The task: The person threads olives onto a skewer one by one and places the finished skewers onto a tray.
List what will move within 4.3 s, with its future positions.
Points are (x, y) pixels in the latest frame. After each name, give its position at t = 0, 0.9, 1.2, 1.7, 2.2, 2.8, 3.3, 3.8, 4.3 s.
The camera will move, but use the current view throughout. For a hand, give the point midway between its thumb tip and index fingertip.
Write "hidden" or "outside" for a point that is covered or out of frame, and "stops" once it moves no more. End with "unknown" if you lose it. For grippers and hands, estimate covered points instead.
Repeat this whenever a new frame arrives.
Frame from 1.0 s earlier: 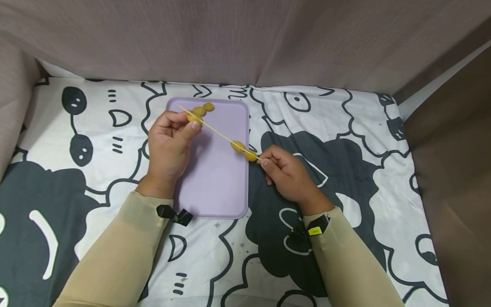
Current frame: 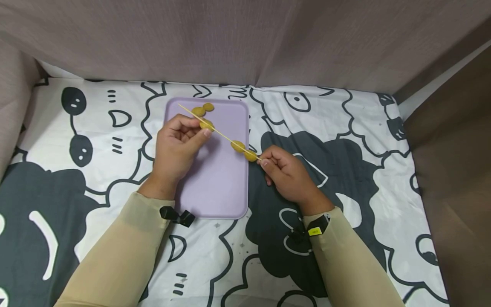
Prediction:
green olive: (207, 125) (214, 130) (216, 132) (219, 135) (221, 137) (223, 137) (225, 135) (227, 131) (226, 131)
left hand: (213, 129) (218, 136) (220, 138) (224, 142) (226, 143) (227, 144) (229, 141) (216, 124) (210, 109)

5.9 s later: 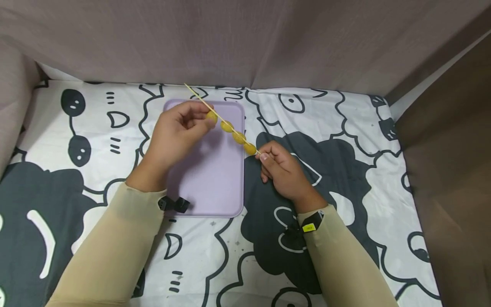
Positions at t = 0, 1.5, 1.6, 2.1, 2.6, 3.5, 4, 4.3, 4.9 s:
wooden skewer with olives: (224, 121) (214, 132) (213, 132) (211, 134) (211, 134) (210, 133) (212, 134) stops
green olive: (227, 126) (219, 136) stops
green olive: (212, 117) (167, 107) (164, 106) (160, 105) (161, 106) (161, 106) (172, 108) (177, 110) (185, 114)
left hand: (220, 117) (174, 102) (171, 101) (167, 101) (168, 104) (170, 104) (180, 105) (184, 107) (194, 112)

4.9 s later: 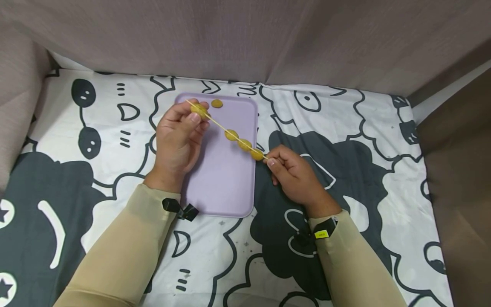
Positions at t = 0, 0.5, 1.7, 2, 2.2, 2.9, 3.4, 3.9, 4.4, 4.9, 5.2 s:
wooden skewer with olives: (229, 132) (230, 131) (231, 130) (231, 130) (231, 130) (231, 129) (231, 128) (238, 118) stops
green olive: (232, 135) (233, 135) (234, 134) (234, 134) (234, 134) (233, 134) (233, 132) (239, 124) stops
green olive: (199, 111) (206, 115) (216, 120) (219, 122) (219, 123) (220, 122) (221, 121) (228, 112) stops
left hand: (208, 109) (213, 114) (222, 123) (224, 125) (225, 126) (226, 127) (227, 124) (237, 122) (225, 105) stops

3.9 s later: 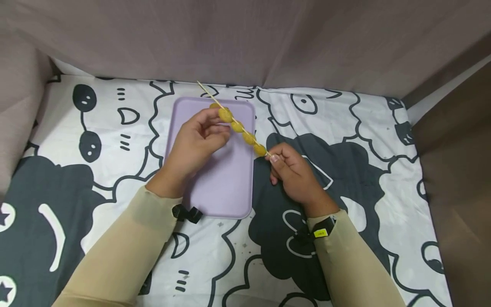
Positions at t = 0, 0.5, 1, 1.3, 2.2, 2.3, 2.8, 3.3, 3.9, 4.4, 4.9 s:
wooden skewer with olives: (236, 120) (239, 118) (239, 118) (238, 119) (238, 118) (237, 119) (232, 127) (223, 130) stops
green olive: (237, 126) (240, 123) (240, 124) (238, 125) (240, 124) (239, 125) (234, 132) (229, 137) stops
green olive: (226, 114) (229, 111) (228, 111) (227, 113) (228, 112) (227, 113) (221, 122) (215, 129) stops
green olive: (215, 107) (215, 107) hidden hidden (209, 113) (204, 114) (186, 107) (174, 99) stops
left hand: (235, 124) (223, 108) (225, 109) (222, 110) (220, 113) (217, 113) (199, 105) (185, 96) (183, 96) (183, 97) (187, 99)

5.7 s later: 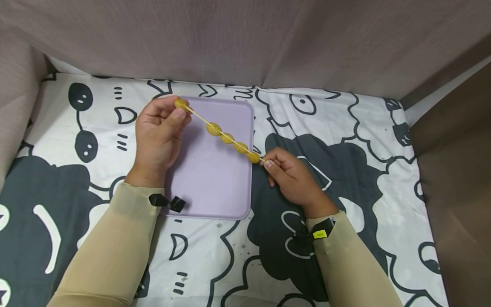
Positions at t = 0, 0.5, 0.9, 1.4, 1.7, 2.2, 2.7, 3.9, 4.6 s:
green olive: (182, 103) (185, 106) (188, 107) (190, 108) (193, 110) (196, 111) (197, 113) stops
left hand: (191, 106) (194, 107) (197, 109) (198, 112) (199, 113) (202, 115) (204, 117) stops

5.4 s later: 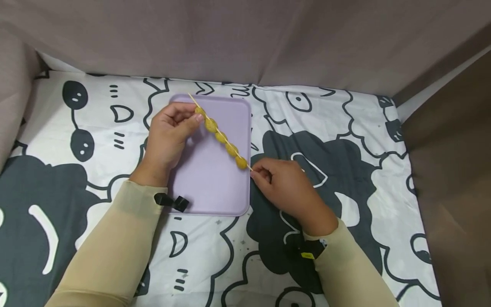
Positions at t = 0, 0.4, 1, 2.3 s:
wooden skewer with olives: (221, 134) (222, 140) (232, 144) (233, 142)
green olive: (221, 137) (220, 143) (230, 144) (231, 139)
green olive: (211, 125) (214, 129) (227, 132) (230, 126)
green olive: (200, 113) (206, 115) (226, 120) (231, 115)
left hand: (209, 114) (215, 115) (216, 117) (218, 119)
right hand: (260, 176) (253, 186) (254, 187) (247, 183)

